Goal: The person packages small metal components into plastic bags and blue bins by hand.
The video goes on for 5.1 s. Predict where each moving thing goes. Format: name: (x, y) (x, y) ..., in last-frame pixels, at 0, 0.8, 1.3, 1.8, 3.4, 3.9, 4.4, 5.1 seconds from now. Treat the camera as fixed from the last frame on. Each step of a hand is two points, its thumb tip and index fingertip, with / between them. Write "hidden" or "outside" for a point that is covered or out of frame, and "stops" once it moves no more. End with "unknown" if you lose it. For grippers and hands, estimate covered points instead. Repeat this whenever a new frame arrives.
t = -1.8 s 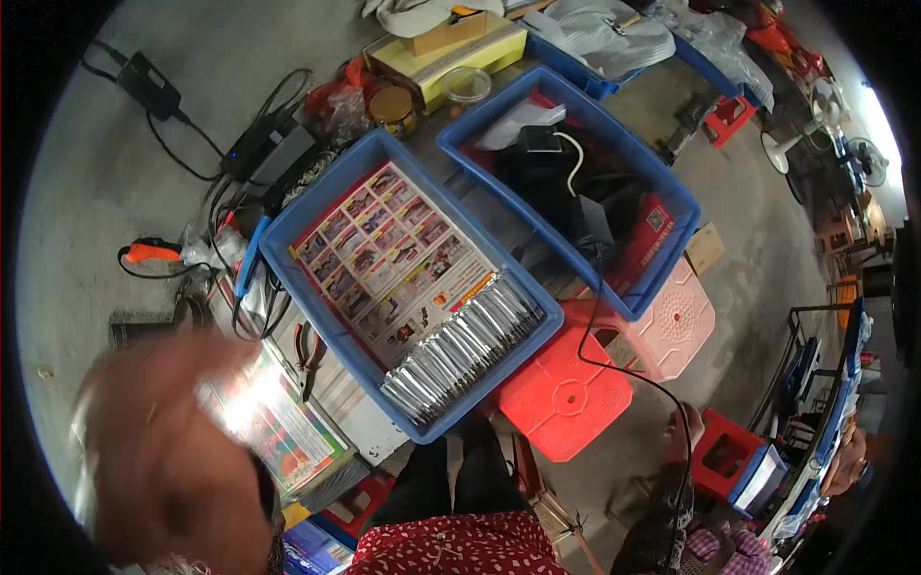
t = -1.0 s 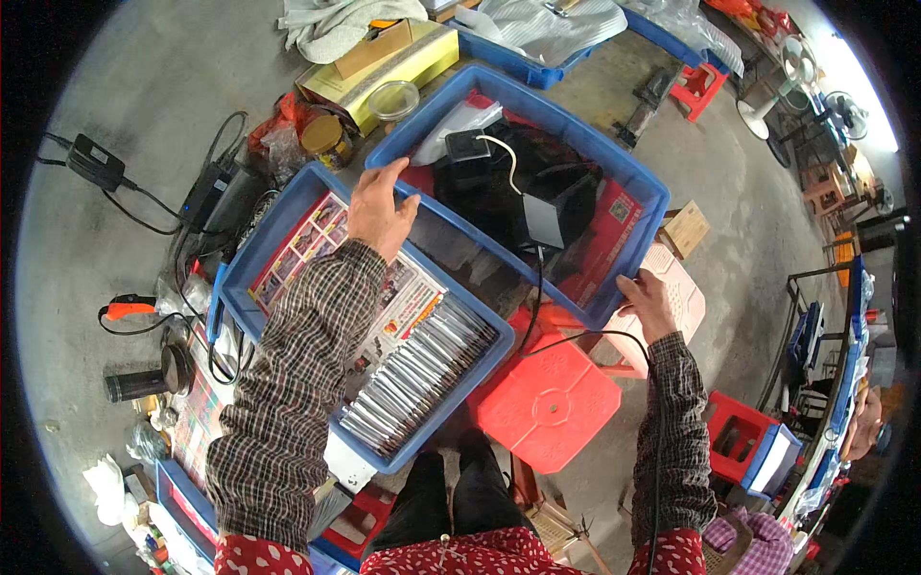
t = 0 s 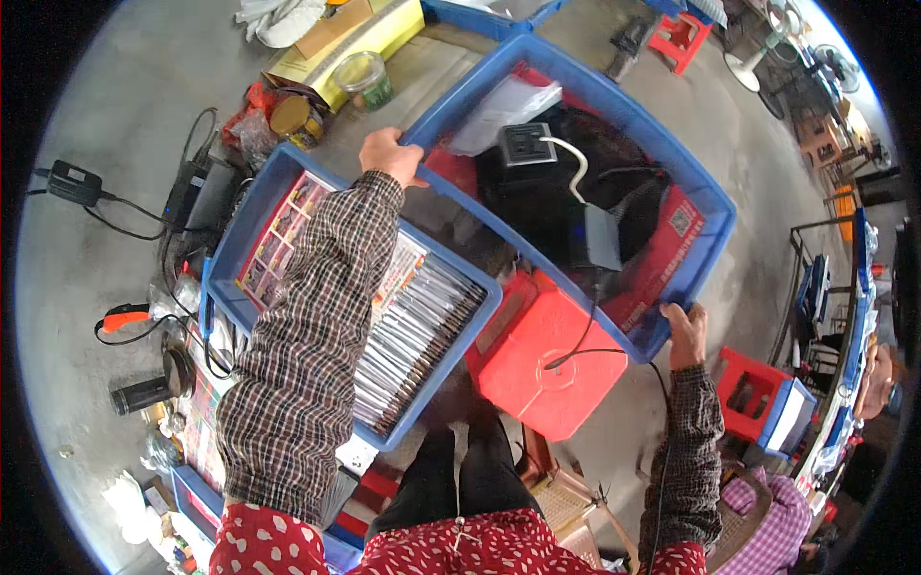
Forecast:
blue bin holding black bag and electronics: (568, 194) (606, 385) (549, 373) stops
left hand: (415, 150)/(409, 139) (500, 385)/(488, 357) (443, 396)/(416, 371) (451, 403)/(422, 377) outside outside (502, 530)/(525, 506) (578, 567)/(610, 543)
right hand: (666, 307)/(663, 302) (656, 467)/(658, 455) (608, 445)/(608, 438) (610, 442)/(610, 435) (527, 495)/(531, 493) outside/(481, 564) outside outside

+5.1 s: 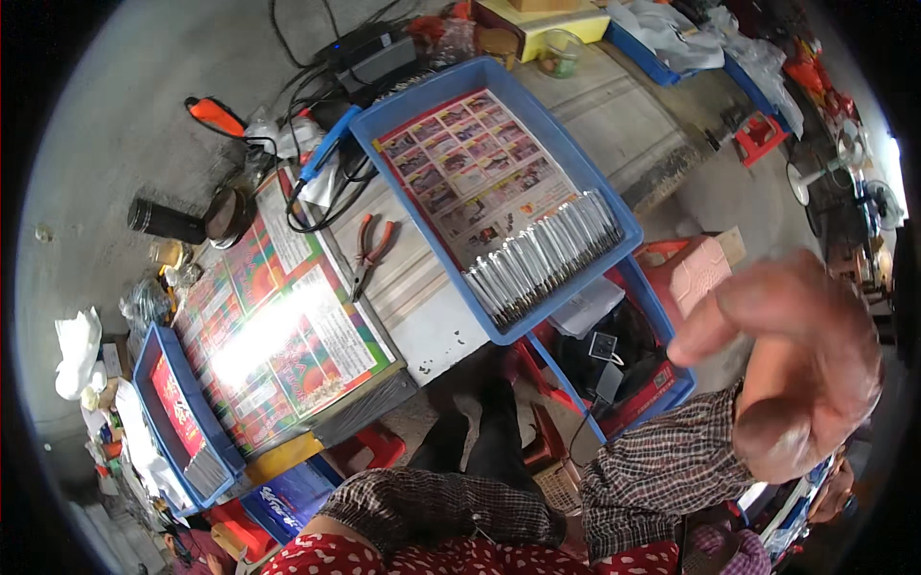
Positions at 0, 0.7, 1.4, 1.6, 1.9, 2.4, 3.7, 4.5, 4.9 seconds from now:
large plastic bag of dark parts: (145, 305) (145, 305) (145, 305) (145, 305) (145, 305) (145, 305) (160, 305) (147, 297) (211, 292)
left hand: (594, 546)/(640, 516) (432, 441)/(435, 404) (378, 428)/(378, 402) (360, 397)/(353, 370) (254, 343)/(247, 331) (197, 287)/(179, 266) (149, 309)/(133, 318) (116, 308)/(118, 310) (168, 300)/(174, 299)
right hand: (740, 466)/(741, 284) (635, 425)/(629, 386) (620, 432)/(564, 399) (573, 396)/(478, 335) (317, 307)/(320, 262) (319, 295)/(306, 275) (335, 289)/(331, 273) (349, 293)/(341, 276) (381, 286)/(369, 267)

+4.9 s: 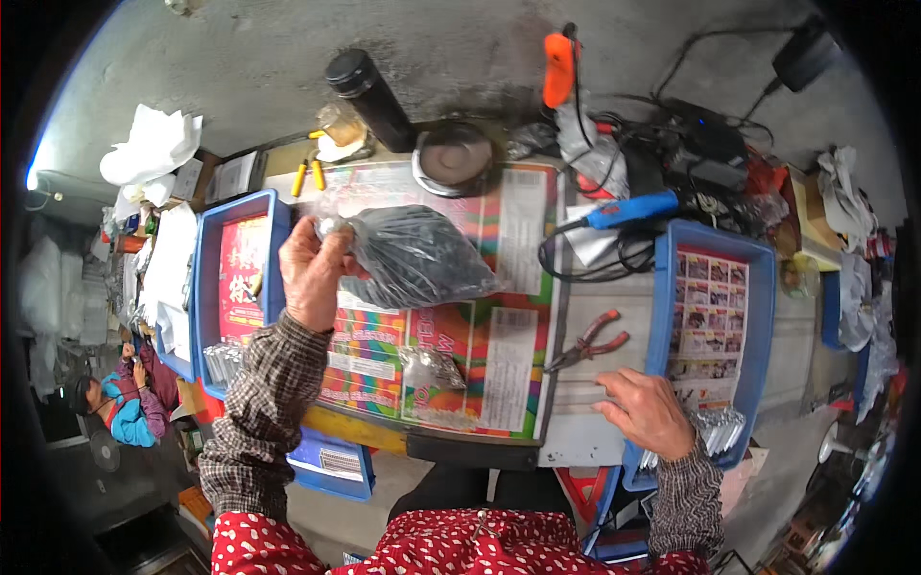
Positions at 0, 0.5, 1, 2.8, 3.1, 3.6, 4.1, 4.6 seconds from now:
large plastic bag of dark parts: (410, 256) (488, 274) (478, 271) stops
red-handled pliers: (589, 342) (587, 337) (579, 356) (292, 163) stops
small wooden-handled hammer: (258, 285) (258, 285) (258, 285) (258, 285) (258, 285) (274, 274) (278, 239) (256, 222)
small round dark metal block: (266, 301) (266, 301) (266, 301) (266, 301) (266, 301) (278, 298) (282, 262) (253, 238)
left hand: (344, 225)/(349, 223) (467, 275)/(460, 261) (508, 374)/(494, 318) (297, 169)/(289, 168) (343, 269)/(338, 241) (282, 305)/(258, 279) (278, 260)/(264, 240) (309, 248)/(309, 218)
right hand: (602, 407)/(604, 381) (592, 340)/(588, 322) (576, 364)/(585, 344) (529, 326)/(527, 302) (547, 324)/(543, 301) (549, 338)/(545, 316) (540, 330)/(535, 303) (529, 301)/(531, 265)

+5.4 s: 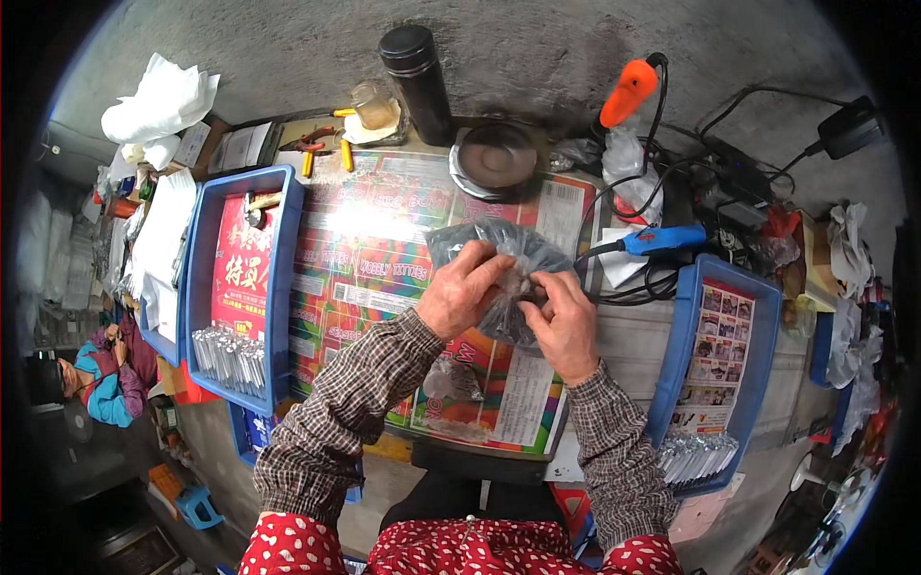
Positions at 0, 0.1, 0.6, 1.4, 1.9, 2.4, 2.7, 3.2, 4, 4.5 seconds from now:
large plastic bag of dark parts: (504, 277) (505, 277) (509, 279) (514, 289) (516, 294) (525, 302) (529, 302) (534, 309) (544, 318) (540, 309)
left hand: (495, 289)/(511, 254) (499, 288)/(512, 256) (511, 291)/(507, 268) (520, 277)/(514, 260) (519, 292)/(532, 271) (534, 287)/(531, 262) (523, 289)/(530, 266) (517, 293)/(539, 273) (516, 319)/(545, 297) (622, 333)/(637, 323)
right hand: (524, 309)/(536, 278) (524, 306)/(536, 276) (531, 299)/(530, 271) (536, 297)/(540, 272) (543, 303)/(545, 289) (544, 302)/(549, 280) (536, 302)/(543, 282) (538, 308)/(542, 292) (576, 327)/(586, 309) (679, 340)/(695, 328)

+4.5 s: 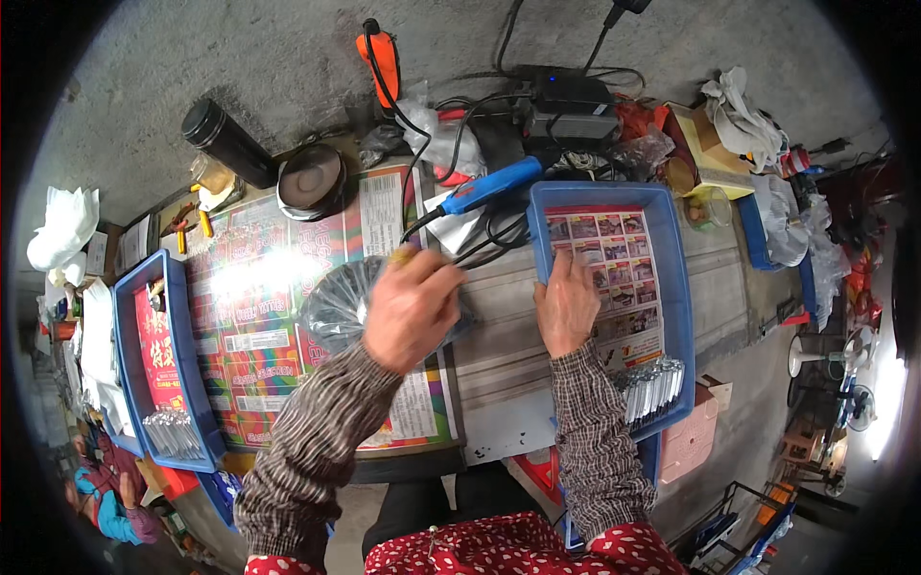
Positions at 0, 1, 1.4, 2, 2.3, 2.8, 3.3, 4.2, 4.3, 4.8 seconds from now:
blue electric tool with black cord: (492, 184) (480, 182) (480, 182) (478, 183) (478, 180) (475, 176) (481, 178) (475, 171) stops
left hand: (449, 297)/(458, 281) (485, 232)/(493, 206) (493, 233)/(489, 229) (484, 230)/(481, 226) (489, 220)/(483, 213) (485, 205)/(480, 201) (520, 206)/(503, 203) (485, 202)/(491, 185) (485, 206)/(493, 187) (491, 195)/(488, 190)
right hand: (549, 280)/(560, 261) (546, 283)/(557, 275) (543, 284)/(556, 271) (546, 281)/(559, 268) (550, 279)/(565, 265) (552, 282)/(567, 265) (560, 281)/(576, 262) (531, 296)/(543, 279) (530, 298)/(541, 281) (527, 305)/(539, 281)

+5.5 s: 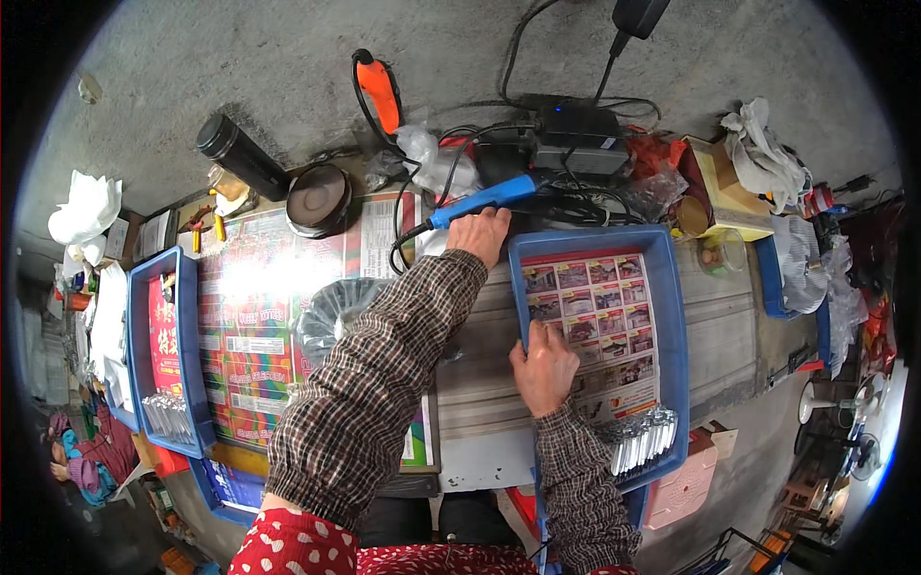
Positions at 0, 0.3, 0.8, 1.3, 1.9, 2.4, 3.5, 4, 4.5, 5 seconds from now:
left hand: (493, 230)/(499, 218) (488, 249)/(489, 224) (442, 474)/(446, 466) (425, 494)/(430, 489) (370, 517)/(372, 513) (401, 551)/(403, 544) (400, 462)/(396, 451) (393, 427)/(389, 418) (374, 423)/(370, 415) (363, 485)/(362, 478)
right hand: (521, 344)/(534, 323) (526, 335)/(539, 323) (533, 330)/(542, 323) (522, 307)/(543, 303) (491, 481)/(500, 462) (456, 487)/(457, 477) (461, 479)/(468, 481) (459, 481)/(463, 480) (459, 468)/(463, 466) (455, 457)/(460, 457)

